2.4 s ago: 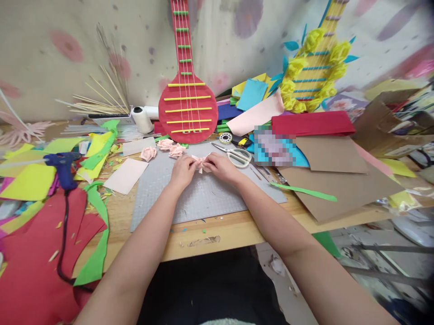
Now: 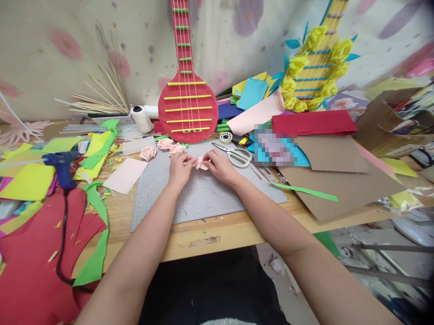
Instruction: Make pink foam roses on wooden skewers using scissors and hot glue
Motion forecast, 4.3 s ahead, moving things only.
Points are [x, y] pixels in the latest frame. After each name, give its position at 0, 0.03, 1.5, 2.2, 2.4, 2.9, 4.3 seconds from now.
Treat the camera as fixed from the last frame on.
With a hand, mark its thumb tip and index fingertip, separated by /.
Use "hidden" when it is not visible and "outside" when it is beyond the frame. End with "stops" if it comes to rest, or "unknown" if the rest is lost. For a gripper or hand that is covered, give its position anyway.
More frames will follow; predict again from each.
pink foam rose: [200, 163] [200, 164] [201, 160] [200, 154] [199, 153] [199, 148] [195, 154]
left hand: [194, 159]/[193, 163] [194, 159]/[193, 163] [199, 157]/[194, 153] [197, 158]/[198, 161] [197, 159]/[198, 161] [196, 158]/[198, 158] [193, 158]/[193, 153]
right hand: [205, 162]/[203, 162] [205, 162]/[203, 162] [208, 157]/[207, 159] [205, 153]/[207, 156] [206, 153]/[207, 156] [203, 154]/[211, 154] [205, 158]/[205, 157]

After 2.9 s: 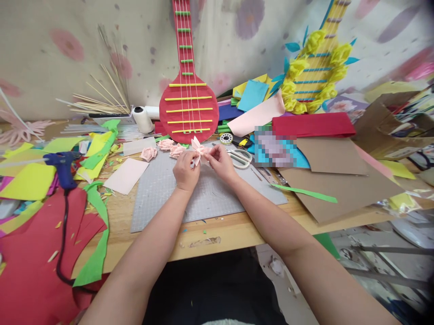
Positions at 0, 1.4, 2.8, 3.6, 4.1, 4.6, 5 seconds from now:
pink foam rose: [199, 149] [196, 155] [195, 157] [194, 157] [199, 159] [201, 158] [201, 155]
wooden skewer: [203, 157] [207, 163] [204, 164] [219, 145] [211, 146] [214, 149] [205, 151]
left hand: [197, 159]/[199, 159] [194, 158]/[194, 154] [191, 161]/[185, 160] [185, 162]/[182, 150] [188, 169]/[195, 157] [192, 170]/[197, 161] [196, 162]/[197, 158]
right hand: [204, 155]/[212, 155] [206, 159]/[205, 158] [208, 165]/[211, 170] [222, 165]/[222, 163] [209, 153]/[208, 162] [211, 156]/[209, 154] [206, 164]/[205, 156]

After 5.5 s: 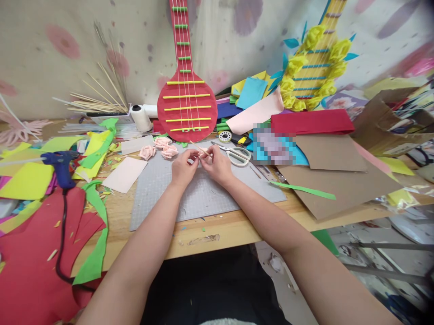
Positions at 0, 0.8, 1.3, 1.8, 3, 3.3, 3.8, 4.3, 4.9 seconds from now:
pink foam rose: [199, 153] [198, 154] [198, 160] [202, 165] [204, 158] [196, 150] stops
wooden skewer: [199, 149] [197, 151] [194, 158] [213, 147] [228, 136] [202, 157] [202, 159] [201, 158] [198, 159]
left hand: [197, 159]/[199, 153] [194, 155]/[189, 155] [202, 156]/[193, 156] [197, 155]/[188, 155] [198, 157]/[189, 156] [192, 154]/[184, 152] [192, 156]/[186, 151] [194, 158]/[187, 151] [189, 154]/[182, 150]
right hand: [202, 160]/[205, 154] [203, 160]/[204, 154] [200, 165]/[200, 158] [207, 153]/[213, 154] [225, 138]/[224, 145] [204, 159]/[206, 161] [204, 159]/[210, 154] [203, 160]/[210, 156] [200, 161]/[208, 157]

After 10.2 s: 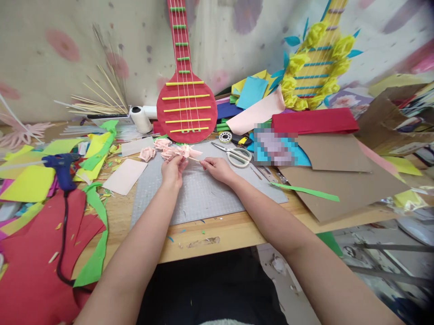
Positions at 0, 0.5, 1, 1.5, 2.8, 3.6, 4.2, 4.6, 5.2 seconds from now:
pink foam rose: [186, 152] [186, 152] [185, 153] [184, 152] [183, 153] [183, 154] [184, 154] [186, 152] [192, 145]
left hand: [182, 156]/[179, 155] [182, 154]/[176, 156] [182, 153]/[177, 155] [180, 155]/[174, 156] [176, 153]/[167, 155] [175, 153]/[165, 157] [175, 154]/[165, 157] [177, 151]/[168, 156] [187, 143]/[178, 146]
right hand: [200, 162]/[204, 171] [201, 163]/[202, 166] [200, 163]/[201, 168] [198, 164]/[200, 167] [197, 166]/[201, 172] [197, 168]/[198, 174] [197, 166]/[199, 174] [196, 166]/[196, 171] [201, 155]/[202, 156]

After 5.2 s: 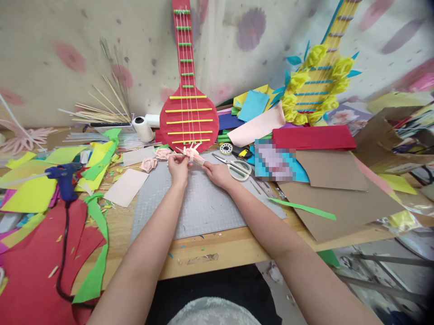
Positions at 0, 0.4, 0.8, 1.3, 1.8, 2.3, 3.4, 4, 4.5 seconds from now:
pink foam rose: [193, 156] [193, 158] [195, 160] [186, 157] [201, 163] [207, 157] [205, 161] [205, 163] [205, 165]
wooden skewer: [199, 163] [200, 165] [201, 168] [203, 169] [206, 154] [212, 153] [203, 156] stops
left hand: [188, 155]/[179, 157] [188, 162]/[175, 162] [189, 162]/[178, 163] [182, 160]/[171, 161] [195, 164]/[185, 162] [197, 165]/[189, 163] [199, 163]/[188, 163] [199, 164]/[189, 163] [204, 173]/[207, 167]
right hand: [202, 167]/[203, 167] [204, 171]/[205, 174] [205, 172]/[205, 176] [210, 176]/[216, 177] [208, 167]/[211, 167] [211, 163]/[214, 166] [206, 168]/[209, 171] stops

